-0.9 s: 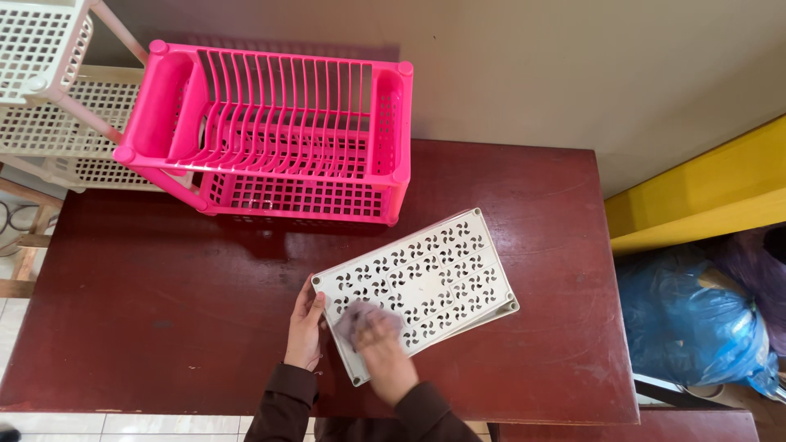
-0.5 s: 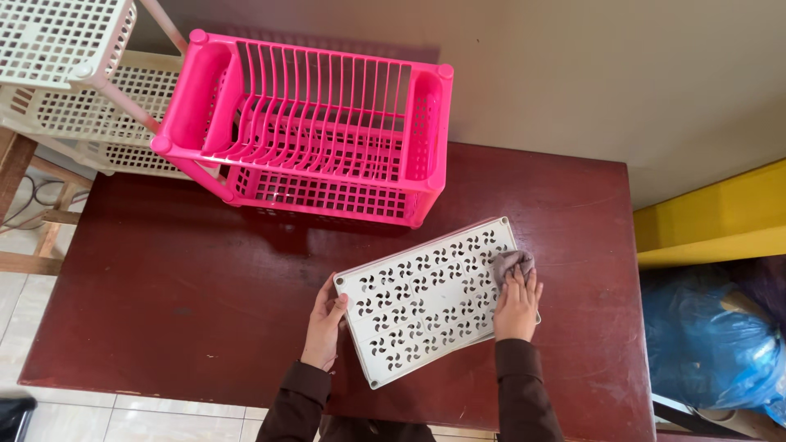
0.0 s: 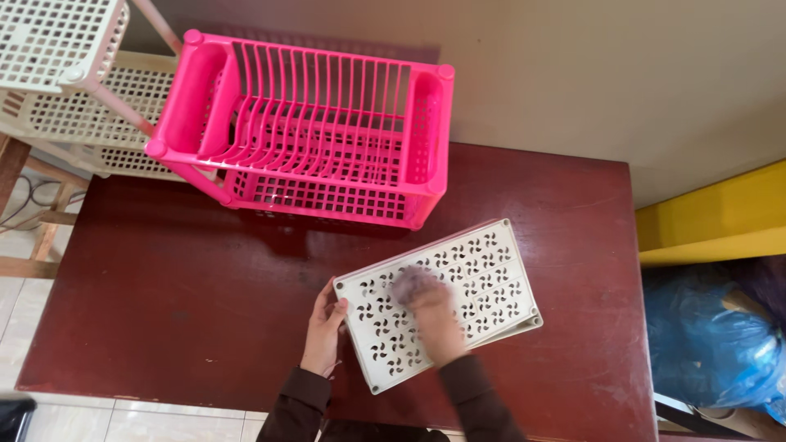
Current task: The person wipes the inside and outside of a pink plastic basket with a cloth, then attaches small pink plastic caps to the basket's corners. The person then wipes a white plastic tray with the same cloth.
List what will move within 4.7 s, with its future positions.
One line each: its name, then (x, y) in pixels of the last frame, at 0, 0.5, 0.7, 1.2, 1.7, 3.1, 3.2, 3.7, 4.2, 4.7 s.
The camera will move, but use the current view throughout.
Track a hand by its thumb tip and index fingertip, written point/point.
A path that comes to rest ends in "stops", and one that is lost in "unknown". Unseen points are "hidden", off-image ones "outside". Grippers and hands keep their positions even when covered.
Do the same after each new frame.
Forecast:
grey-purple cloth: (414, 285) (395, 280) (396, 275) (366, 282) (527, 236) (509, 232) (520, 231) (411, 270) (399, 304) (530, 277)
left hand: (344, 300)/(336, 280) (349, 299)/(340, 276) (350, 302)/(340, 276) (355, 306)/(344, 275) (361, 307)/(348, 276) (359, 307)/(346, 276) (359, 307)/(346, 276) (356, 307)/(345, 277) (355, 306)/(343, 279) (349, 302)/(344, 283)
right hand: (427, 318)/(414, 295) (400, 312)/(386, 287) (407, 301)/(394, 279) (374, 317)/(361, 297) (515, 256)/(519, 239) (499, 258)/(501, 239) (509, 255)/(512, 238) (426, 306)/(413, 283) (421, 327)/(421, 308) (517, 304)/(521, 290)

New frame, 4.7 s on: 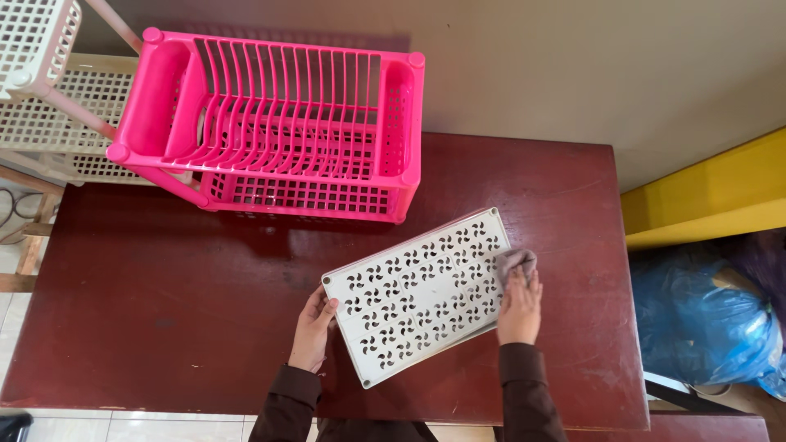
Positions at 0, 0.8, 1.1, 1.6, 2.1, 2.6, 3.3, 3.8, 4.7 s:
grey-purple cloth: (515, 264) (493, 286) (458, 298) (408, 317) (466, 275) (478, 271) (548, 278) (552, 285) (575, 280)
white plastic tray with pinwheel cutouts: (424, 295) (423, 294) (420, 294) (422, 295) (425, 297) (425, 300) (426, 299) (433, 298) (442, 318)
left hand: (334, 300)/(330, 282) (333, 299)/(329, 283) (331, 300)/(328, 284) (333, 302)/(329, 286) (348, 310)/(330, 285) (348, 315)/(336, 287) (342, 349)/(328, 303) (342, 362)/(332, 315) (341, 373)/(341, 338)
right hand: (503, 292)/(507, 278) (487, 315)/(488, 295) (469, 324)/(468, 304) (420, 342)/(417, 325) (463, 302)/(461, 297) (478, 296)/(487, 278) (568, 285)/(565, 274) (576, 290)/(569, 279) (590, 290)/(587, 281)

